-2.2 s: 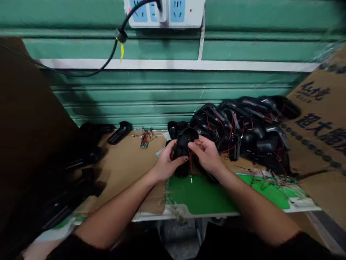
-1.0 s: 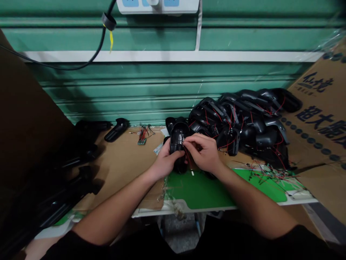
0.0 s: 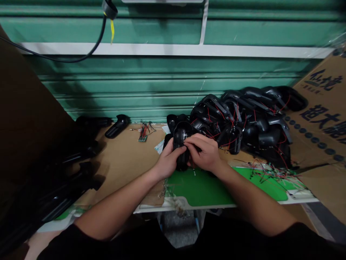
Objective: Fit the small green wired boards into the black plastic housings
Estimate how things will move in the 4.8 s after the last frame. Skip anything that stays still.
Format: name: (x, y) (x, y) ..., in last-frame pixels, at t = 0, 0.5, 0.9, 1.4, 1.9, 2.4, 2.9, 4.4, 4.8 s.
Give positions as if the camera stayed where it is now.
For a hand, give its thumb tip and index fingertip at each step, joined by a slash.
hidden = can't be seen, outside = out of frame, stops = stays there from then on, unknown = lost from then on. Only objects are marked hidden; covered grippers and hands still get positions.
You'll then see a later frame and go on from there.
black plastic housing: (181, 141) (180, 140) (180, 141) (181, 141) (181, 142) (180, 141) (182, 143) (161, 123) (161, 123)
left hand: (188, 147)/(184, 142) (187, 144)/(182, 142) (183, 144)/(182, 139) (183, 144)/(181, 141) (185, 147)/(181, 145) (180, 143)/(180, 141) (186, 150)/(182, 143) (129, 124)/(124, 119) (129, 130)/(114, 128)
right hand: (189, 144)/(184, 144) (188, 142)/(186, 142) (183, 145)/(189, 137) (181, 148)/(187, 144) (182, 148)/(188, 145) (180, 147)/(186, 143) (178, 151)/(186, 143) (179, 163)/(180, 164) (195, 161)/(196, 164)

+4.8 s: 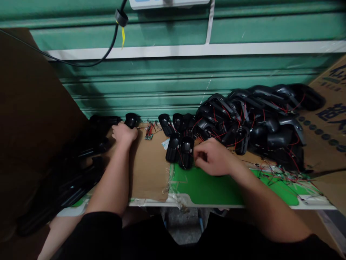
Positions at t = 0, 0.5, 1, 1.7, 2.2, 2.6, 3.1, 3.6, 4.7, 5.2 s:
black plastic housing: (128, 123) (164, 127) (174, 135) (176, 138) (173, 138) (174, 139) (162, 132) (170, 138) (181, 141) (183, 141)
strip of green wired boards: hidden hidden (213, 154) (191, 141) (189, 141) (188, 141) (203, 151) (202, 138) hidden hidden
small green wired board: hidden hidden hidden hidden hidden hidden (176, 131) (188, 140) stops
left hand: (136, 129)/(123, 126) (175, 128)/(170, 126) (189, 143)/(183, 138) (190, 143)/(186, 144) (186, 142)/(180, 142) (187, 144)/(180, 146) (177, 131)/(173, 134) (188, 141)/(186, 144) (194, 150)/(188, 140) (192, 151)/(187, 137)
right hand: (199, 160)/(200, 163) (219, 150)/(222, 156) (212, 161)/(220, 160) (192, 143)/(190, 143) (189, 143)/(187, 141) (187, 144)/(188, 147) (197, 145)/(200, 151) (191, 140)/(188, 137) (191, 140)/(189, 139) (189, 142)/(192, 137)

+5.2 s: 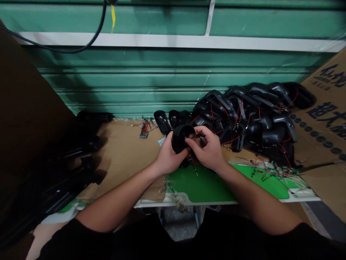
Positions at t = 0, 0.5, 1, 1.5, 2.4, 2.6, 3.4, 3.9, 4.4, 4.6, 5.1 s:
black plastic housing: (182, 139) (185, 142) (175, 134) (178, 136) (181, 139) (181, 139) (183, 140) stops
left hand: (190, 149)/(184, 135) (191, 151)/(185, 139) (181, 140)/(173, 131) (183, 144)/(175, 133) (196, 151)/(185, 142) (196, 154)/(185, 142) (192, 142)/(185, 138) (191, 143)/(184, 135) (191, 143)/(184, 136) (192, 143)/(184, 136) (194, 145)/(185, 139)
right hand: (187, 140)/(189, 135) (188, 142)/(192, 143) (185, 151)/(188, 152) (186, 150)/(186, 153) (189, 144)/(184, 145) (189, 145)/(184, 145) (192, 142)/(188, 142) (190, 148)/(192, 150) (193, 146)/(191, 145) (191, 145)/(188, 139) (191, 144)/(187, 143)

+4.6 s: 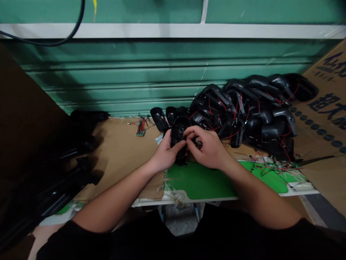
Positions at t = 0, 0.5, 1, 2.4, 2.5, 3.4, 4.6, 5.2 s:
black plastic housing: (180, 136) (181, 138) (180, 139) (181, 138) (181, 138) (181, 138) (163, 113) (166, 120)
left hand: (189, 141)/(182, 134) (191, 143)/(183, 137) (189, 141)/(184, 135) (182, 139)/(179, 133) (181, 139)/(179, 133) (180, 140)/(178, 135) (165, 118)/(152, 113) (117, 110)/(117, 113)
right hand: (189, 143)/(185, 137) (188, 141)/(184, 141) (188, 139)/(185, 140) (186, 141)/(189, 141) (185, 142)/(188, 142) (184, 144)/(187, 142) (192, 145)/(193, 143) (191, 149)/(193, 151)

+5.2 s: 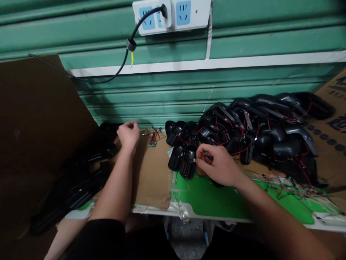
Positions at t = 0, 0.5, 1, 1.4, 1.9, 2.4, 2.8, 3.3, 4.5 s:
black plastic housing: (110, 129) (116, 123) (122, 118) (190, 133) (189, 138) (180, 139) (173, 135) stops
strip of green wired boards: (207, 157) (205, 156) (205, 153) (209, 148) (203, 146) (197, 151) (192, 146) stops
right hand: (198, 161)/(200, 163) (195, 161)/(198, 163) (194, 156)/(194, 155) (196, 146)/(197, 141) (195, 152)/(196, 143) (189, 169)/(191, 137) (191, 152)/(189, 140) (192, 150)/(194, 153) (192, 150)/(195, 155)

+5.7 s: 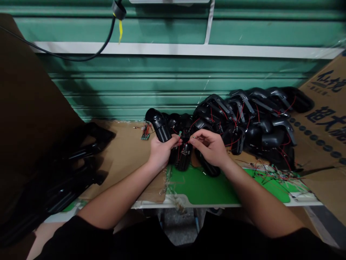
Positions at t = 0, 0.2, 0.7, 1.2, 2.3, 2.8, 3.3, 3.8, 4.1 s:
black plastic housing: (158, 125) (162, 126) (163, 126) (163, 126) (167, 128) (172, 129) (183, 134) (180, 137) (181, 139)
strip of green wired boards: (194, 139) (194, 140) (192, 143) (193, 142) (201, 146) (200, 139) (206, 136) (204, 139) (203, 139)
small green wired board: (180, 134) (182, 136) (182, 136) (181, 135) (184, 138) (188, 142) (192, 138) (189, 138) (189, 140)
left hand: (182, 136)/(175, 137) (184, 138)/(177, 138) (183, 139)/(177, 139) (181, 137)/(176, 138) (183, 140)/(180, 140) (188, 145)/(183, 142) (186, 138)/(182, 135) (193, 148)/(186, 140) (194, 150)/(186, 140)
right hand: (190, 140)/(192, 142) (189, 141)/(190, 141) (187, 144)/(193, 143) (188, 145)/(187, 143) (191, 140)/(189, 143) (189, 142)/(188, 140) (193, 139)/(193, 135) (191, 138)/(190, 136) (192, 138)/(190, 136)

